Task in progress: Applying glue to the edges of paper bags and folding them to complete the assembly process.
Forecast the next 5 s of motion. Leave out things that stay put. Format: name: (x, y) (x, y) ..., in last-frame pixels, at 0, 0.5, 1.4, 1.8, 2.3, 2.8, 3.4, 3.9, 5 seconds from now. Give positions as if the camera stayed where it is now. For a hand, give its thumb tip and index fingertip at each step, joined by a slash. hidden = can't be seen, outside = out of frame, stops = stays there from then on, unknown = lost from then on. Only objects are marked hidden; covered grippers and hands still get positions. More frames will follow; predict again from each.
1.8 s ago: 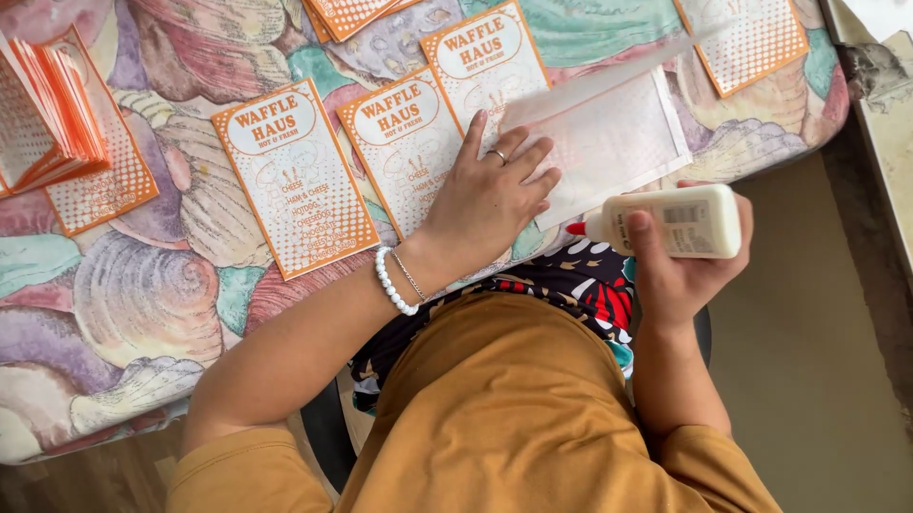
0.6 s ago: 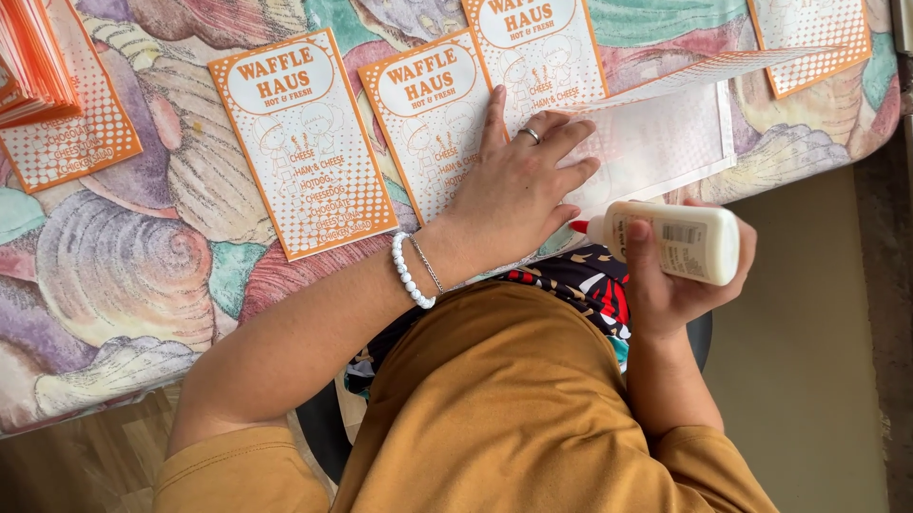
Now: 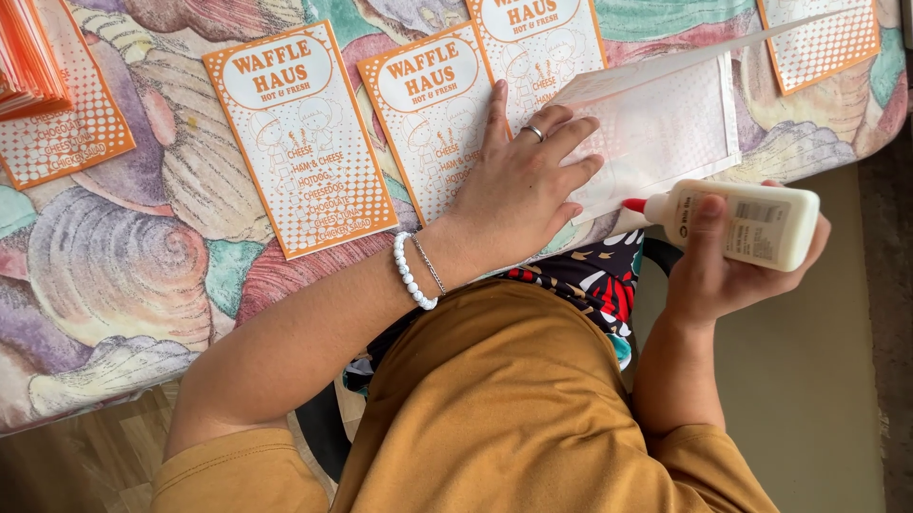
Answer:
white glue bottle with red tip: (735, 222) (768, 217) (790, 212) (788, 217) (825, 208) (839, 207) (872, 199) (863, 196) (871, 143)
orange and white Waffle Haus paper bag: (653, 117) (655, 107) (646, 92) (645, 86) (654, 83) (649, 84) (645, 81) (664, 81) (667, 126)
left hand: (576, 214)/(597, 163) (575, 213)/(598, 164) (574, 214)/(596, 164) (575, 215)/(596, 164) (573, 214)/(598, 164) (574, 214)/(601, 166) (575, 215)/(602, 167) (617, 138)/(626, 97) (654, 124)/(667, 14)
right hand: (716, 200)/(781, 216) (755, 192)/(816, 205) (777, 190)/(875, 212) (776, 193)/(843, 207) (818, 180)/(861, 201) (836, 176)/(873, 203) (880, 171)/(902, 197) (875, 199)/(886, 210) (826, 183)/(899, 201)

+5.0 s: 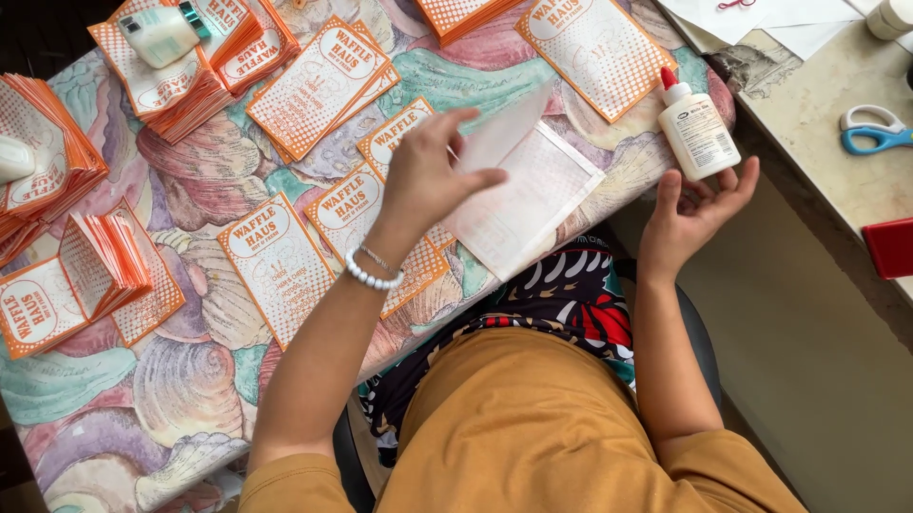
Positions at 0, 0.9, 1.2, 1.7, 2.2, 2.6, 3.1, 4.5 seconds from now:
orange and white Waffle Haus paper bag: (516, 178) (566, 199) (533, 291) (506, 282) (496, 297) (487, 286) (439, 306) (472, 292)
left hand: (505, 180)/(478, 114) (552, 198)/(543, 180) (505, 289)/(487, 271) (466, 270)/(463, 262) (441, 287)/(449, 283) (431, 283)/(435, 279) (430, 303)/(424, 300) (393, 277)/(371, 257)
right hand: (676, 173)/(754, 165) (650, 223)/(741, 188) (576, 269)/(667, 182) (560, 255)/(639, 182) (559, 270)/(614, 201) (556, 258)/(588, 199) (439, 293)/(453, 284) (504, 266)/(529, 184)

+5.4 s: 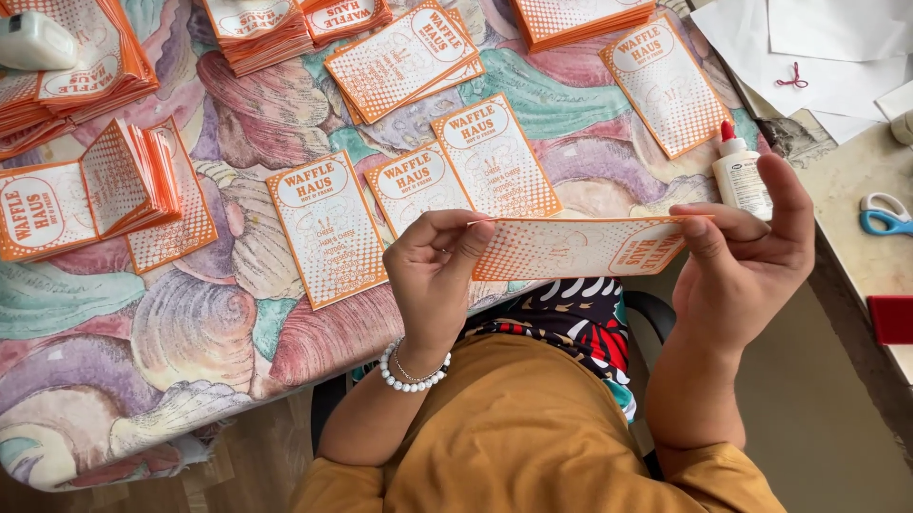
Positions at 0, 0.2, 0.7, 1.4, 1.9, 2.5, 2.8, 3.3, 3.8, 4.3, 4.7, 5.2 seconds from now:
orange and white Waffle Haus paper bag: (578, 247) (586, 247) (585, 256) (582, 238) (539, 262) (531, 244) (527, 212) (670, 75) (671, 83) stops
orange and white Waffle Haus paper bag: (495, 161) (495, 161) (495, 161) (495, 161) (495, 161) (495, 161) (495, 161) (495, 161) (506, 158) (530, 146) (526, 172) (547, 164)
left hand: (488, 228)/(479, 222) (489, 229)/(482, 223) (486, 233)/(478, 230) (494, 225)/(487, 228) (510, 237)/(503, 242) (458, 213)/(451, 228) (442, 202)/(443, 215) (485, 216)/(489, 205) (546, 219)/(539, 225) (566, 193)/(566, 190) (492, 214)/(517, 188) (535, 221)/(532, 191)
right hand: (688, 215)/(769, 166) (694, 215)/(778, 169) (697, 217)/(790, 172) (706, 204)/(740, 171) (527, 235)/(540, 241) (745, 187)/(712, 203) (560, 285)/(540, 252) (695, 93)/(697, 74) (708, 65)/(695, 49) (670, 128)/(670, 111) (552, 260)/(551, 228) (559, 269)/(558, 229)

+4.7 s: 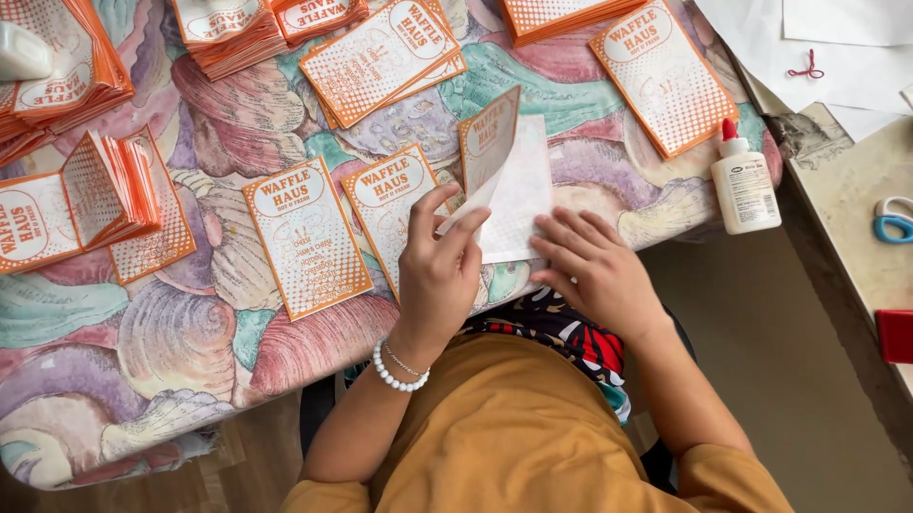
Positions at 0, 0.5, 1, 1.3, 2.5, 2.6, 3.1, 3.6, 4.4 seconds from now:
white glue bottle with red tip: (743, 187) (743, 187) (743, 187) (755, 174) (834, 219) (853, 233) (585, 272) (573, 276) (584, 273)
orange and white Waffle Haus paper bag: (502, 182) (523, 175) (551, 179) (554, 184) (543, 191) (541, 191) (540, 185) stops
left hand: (463, 230)/(486, 205) (505, 241)/(501, 210) (556, 296)/(536, 232) (547, 303)/(520, 247) (485, 305)/(512, 278) (483, 303)/(509, 280) (497, 306)/(508, 274) (493, 306)/(506, 277) (487, 305)/(506, 277)
right hand: (529, 275)/(529, 241) (536, 284)/(535, 244) (604, 232)/(596, 202) (684, 164)/(672, 157) (831, 213)/(866, 211) (894, 237)/(894, 225) (554, 271)/(596, 247) (541, 272)/(582, 255) (558, 261)/(599, 259)

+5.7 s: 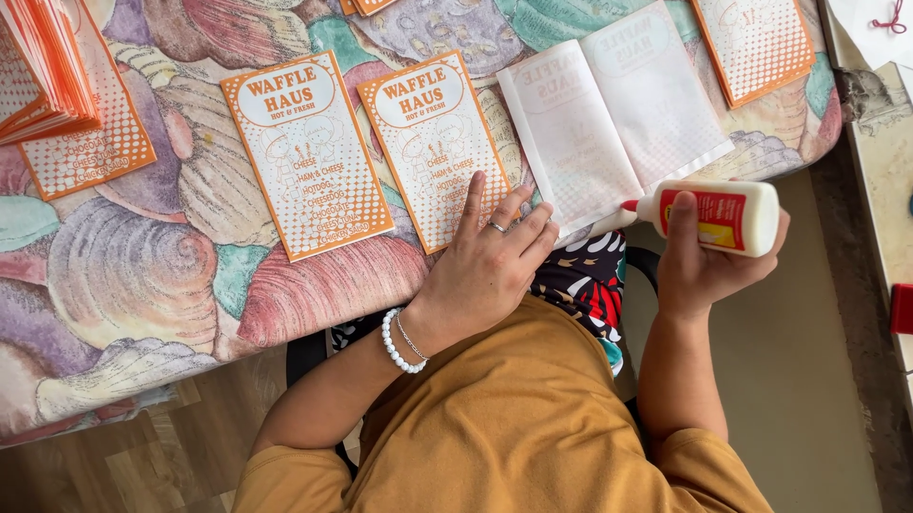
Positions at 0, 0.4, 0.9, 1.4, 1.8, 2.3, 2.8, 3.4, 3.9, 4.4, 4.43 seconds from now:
white glue bottle with red tip: (710, 217) (719, 213) (735, 212) (654, 240) (648, 239) (706, 212) (849, 233) (816, 223) (807, 212) (769, 221) (758, 220)
orange and white Waffle Haus paper bag: (612, 117) (613, 117) (614, 115) (611, 117) (610, 117) (614, 119) (628, 122) (620, 114) (608, 88) (596, 80) (594, 78)
left hand: (537, 258)/(552, 229) (536, 259)/(554, 228) (534, 259)/(553, 229) (537, 256)/(552, 229) (538, 256)/(554, 228) (533, 253)/(566, 222) (587, 142)/(627, 124) (570, 140)/(599, 136) (563, 171)/(575, 141) (564, 180)/(560, 156) (563, 181)/(560, 156)
right hand: (688, 193)/(740, 201) (699, 192)/(759, 202) (720, 185)/(762, 206) (623, 223)/(680, 226) (621, 225)/(672, 224) (690, 184)/(721, 211) (857, 213)/(886, 212) (820, 202)/(832, 210) (811, 191)/(819, 199) (763, 200)/(799, 196) (746, 202)/(785, 195)

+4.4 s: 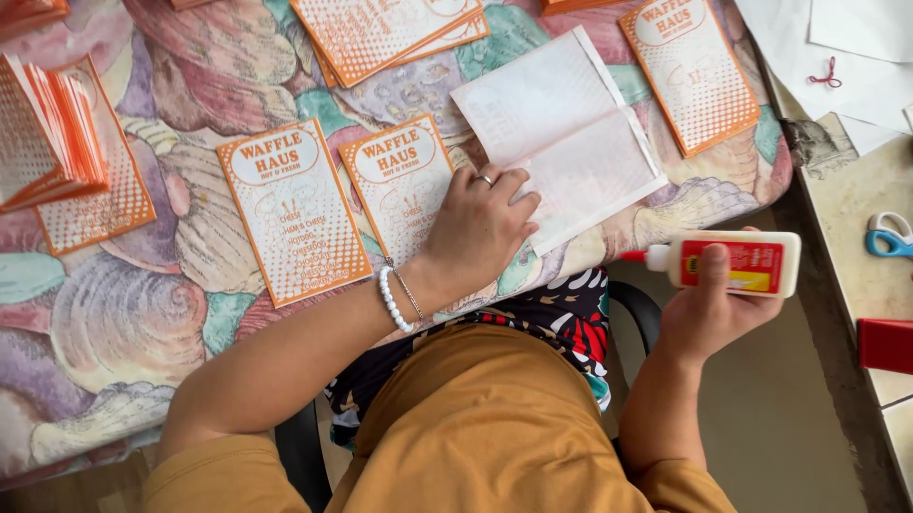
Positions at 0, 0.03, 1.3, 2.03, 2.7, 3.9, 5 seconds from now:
white glue bottle with red tip: (728, 264) (717, 263) (624, 259) (693, 227) (694, 231) (744, 217) (748, 215)
left hand: (535, 228)/(529, 206) (535, 228)/(530, 206) (536, 242)/(524, 205) (535, 244)/(523, 201) (533, 246)/(528, 195) (539, 238)/(532, 206) (542, 243)/(532, 205)
right hand: (719, 245)/(755, 240) (703, 247)/(741, 240) (596, 247)/(657, 243) (674, 211)/(735, 214) (677, 213)/(727, 214) (730, 202)/(803, 219) (736, 202)/(808, 223)

